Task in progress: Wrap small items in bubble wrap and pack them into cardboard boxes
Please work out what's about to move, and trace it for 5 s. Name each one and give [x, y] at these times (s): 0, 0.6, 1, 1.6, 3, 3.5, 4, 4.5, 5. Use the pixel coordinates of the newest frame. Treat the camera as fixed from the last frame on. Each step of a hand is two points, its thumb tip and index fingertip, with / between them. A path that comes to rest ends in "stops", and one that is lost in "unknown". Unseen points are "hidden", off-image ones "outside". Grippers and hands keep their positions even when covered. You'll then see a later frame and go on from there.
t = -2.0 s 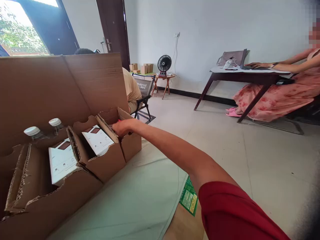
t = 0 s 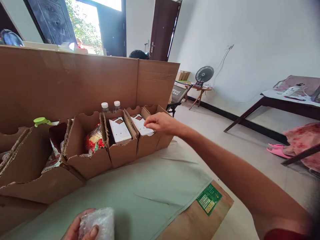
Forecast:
bunch of bubble wrap sheets: hidden [106, 234] [104, 237] outside outside outside outside outside outside
right hand: [146, 127]/[143, 130] [145, 139]/[145, 141] unknown

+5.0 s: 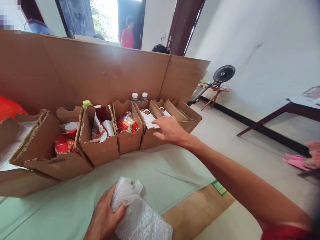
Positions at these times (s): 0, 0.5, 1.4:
bunch of bubble wrap sheets: [138, 215] [138, 211] [123, 217]
left hand: [121, 200]/[117, 182] [121, 201]/[120, 185] [105, 214]/[100, 187]
right hand: [154, 130]/[152, 123] [133, 131]/[128, 131] [108, 132]/[106, 134]

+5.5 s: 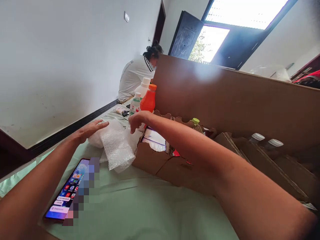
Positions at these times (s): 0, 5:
left hand: [110, 123]/[105, 122] [105, 140]/[100, 142]

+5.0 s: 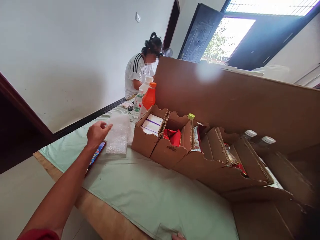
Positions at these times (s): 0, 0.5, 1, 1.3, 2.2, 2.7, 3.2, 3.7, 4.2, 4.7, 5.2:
single bubble wrap sheet: hidden hidden [112, 160] outside outside outside outside outside outside outside outside
left hand: [111, 125]/[108, 127] [123, 128]/[118, 128] [101, 156]/[102, 158] outside outside outside outside outside outside outside/[182, 234] outside

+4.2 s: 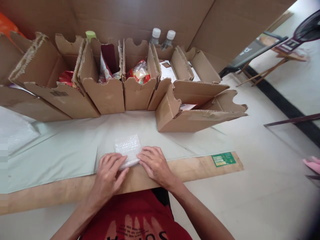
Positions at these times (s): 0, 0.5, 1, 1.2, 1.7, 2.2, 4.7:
single bubble wrap sheet: [128, 151] [128, 149] [141, 172] [167, 165] [235, 100] hidden hidden
cardboard box with red and pink snack packets: [198, 108] [198, 108] [198, 108] [198, 108] [203, 115] [203, 114] [207, 129]
left hand: [125, 166]/[128, 157] [119, 155]/[115, 150] [138, 169]/[136, 166] [155, 165]/[152, 152] [189, 127]/[202, 125] [188, 128]/[206, 120] [200, 166]/[184, 136]
right hand: [140, 162]/[135, 159] [137, 153]/[133, 149] [151, 178]/[148, 164] [180, 167]/[175, 166] [251, 97]/[244, 100] unknown

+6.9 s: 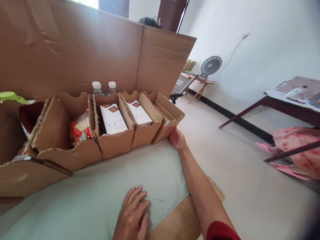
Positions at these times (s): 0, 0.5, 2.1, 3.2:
cardboard box with white carton: [142, 119] [142, 119] [156, 195] [46, 204]
left hand: [141, 210]/[150, 203] [142, 210]/[152, 203] [124, 223]/[117, 186] outside
right hand: [175, 125]/[165, 123] [183, 120]/[173, 121] [180, 179]/[175, 167] outside

